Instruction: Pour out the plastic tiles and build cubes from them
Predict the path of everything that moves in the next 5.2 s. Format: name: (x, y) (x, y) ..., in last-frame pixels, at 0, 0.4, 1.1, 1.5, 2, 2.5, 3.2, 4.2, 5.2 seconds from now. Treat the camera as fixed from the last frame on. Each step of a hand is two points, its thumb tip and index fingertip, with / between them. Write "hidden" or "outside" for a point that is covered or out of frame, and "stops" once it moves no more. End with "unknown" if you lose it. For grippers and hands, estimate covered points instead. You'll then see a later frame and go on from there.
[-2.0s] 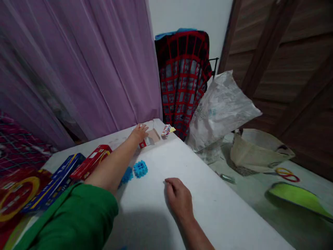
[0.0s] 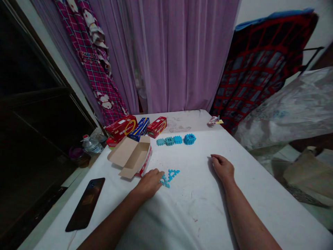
pair of blue triangular tiles: (170, 177) (175, 173) (143, 148) (138, 157) (140, 155) (140, 155) (140, 155) (140, 155) hidden
light teal solid square tiles: (161, 142) (161, 142) (161, 142) (161, 142) (161, 142) (161, 142) (162, 142) (146, 150) (144, 148)
left hand: (160, 183)/(164, 177) (175, 177)/(172, 172) (142, 150)/(141, 146) (139, 159)/(135, 156) (149, 161)/(147, 163) (162, 146)/(160, 141) (161, 148)/(161, 141) (143, 149)/(142, 144) (172, 145)/(169, 139)

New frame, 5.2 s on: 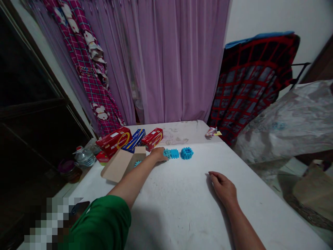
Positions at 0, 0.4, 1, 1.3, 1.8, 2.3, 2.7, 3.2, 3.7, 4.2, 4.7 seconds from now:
stack of teal frame tiles: (167, 153) (138, 158) (134, 171) (134, 171) (134, 171) hidden hidden hidden hidden hidden hidden
teal square frame tile: hidden (164, 158) (164, 158) (164, 158) (167, 157) (132, 170) (133, 174) (136, 173) (133, 176) stops
left hand: (168, 160)/(165, 152) (140, 165)/(142, 156) (133, 178)/(137, 161) (154, 160)/(156, 152) (166, 163)/(163, 156) (130, 178)/(134, 168) (128, 183)/(134, 171) (137, 182)/(137, 176) (134, 176)/(134, 176) (173, 160)/(174, 145) (173, 159)/(172, 148)

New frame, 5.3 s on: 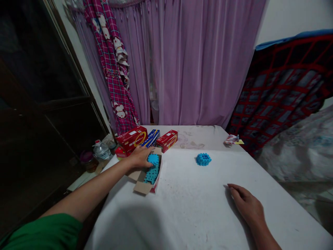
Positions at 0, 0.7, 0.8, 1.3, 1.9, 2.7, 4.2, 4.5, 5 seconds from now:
stack of blue frame tiles: (203, 158) (203, 158) (203, 158) (206, 157) (167, 150) (154, 170) (153, 171) (153, 168) (153, 168)
left hand: (151, 165)/(154, 149) (173, 161)/(175, 154) (188, 163)/(189, 151) (207, 164)/(205, 150) (169, 158)/(170, 146) (158, 161)/(161, 158) (151, 172)/(150, 173) (152, 157)/(151, 158) (189, 163)/(190, 153)

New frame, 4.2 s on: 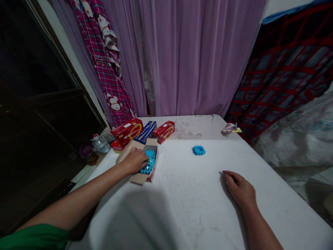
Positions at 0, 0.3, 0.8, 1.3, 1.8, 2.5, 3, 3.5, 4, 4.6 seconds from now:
short stack of blue frame tiles: (199, 149) (199, 149) (199, 149) (199, 150) (197, 156) (157, 155) (144, 160) (148, 161) stops
left hand: (147, 163)/(146, 165) (147, 149)/(146, 150) (185, 153)/(186, 144) (198, 155)/(197, 149) (199, 165)/(193, 155) (159, 164)/(159, 151) (141, 169)/(144, 156) (146, 169)/(149, 155) (143, 166)/(144, 162) (145, 164)/(145, 162)

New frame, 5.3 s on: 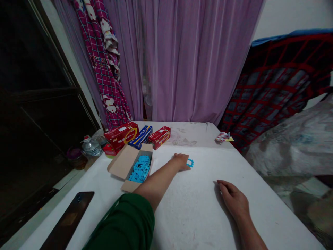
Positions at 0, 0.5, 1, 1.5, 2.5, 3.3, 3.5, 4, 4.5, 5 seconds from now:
red and white cardboard box: (138, 170) (138, 170) (138, 170) (138, 170) (159, 177) (161, 175) (160, 174) (158, 177) stops
blue square frame tile: (189, 162) (180, 164) (143, 162) (144, 164) (144, 164) (162, 173) (162, 172) hidden hidden hidden
left hand: (192, 169)/(190, 160) (181, 170)/(174, 162) (142, 164)/(140, 156) (133, 202)/(129, 216) (145, 172)/(149, 171) (145, 174)/(143, 166) (145, 173)/(142, 165) (137, 170)/(137, 164) (142, 173)/(145, 166) (142, 176)/(147, 173)
right hand: (221, 184)/(217, 182) (220, 185)/(217, 182) (220, 186)/(218, 183) (168, 155)/(166, 156) (178, 176)/(175, 175) (173, 168)/(173, 155) (174, 167)/(175, 156) (180, 166)/(176, 163) (176, 173)/(174, 165) (177, 178)/(173, 170)

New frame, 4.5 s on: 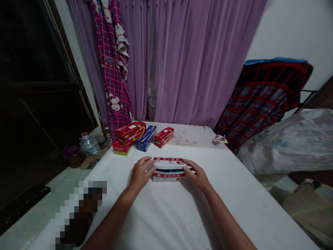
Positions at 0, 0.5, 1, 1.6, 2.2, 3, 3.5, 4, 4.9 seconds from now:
red and white cardboard box: (169, 169) (169, 169) (169, 169) (169, 169) (170, 169) (170, 168) (171, 169) (175, 163) (180, 164)
left hand: (153, 166)/(155, 161) (154, 169)/(158, 167) (157, 176)/(163, 172) (162, 173)/(166, 166) (163, 173)/(167, 169) (161, 175)/(168, 168) (159, 176)/(163, 160) (165, 169)/(161, 149) (152, 171)/(153, 166)
right hand: (184, 167)/(181, 161) (185, 171)/(181, 165) (183, 175)/(180, 167) (179, 175)/(177, 167) (178, 175)/(175, 170) (180, 175)/(178, 169) (181, 175)/(182, 161) (188, 168)/(184, 150) (206, 168)/(205, 168)

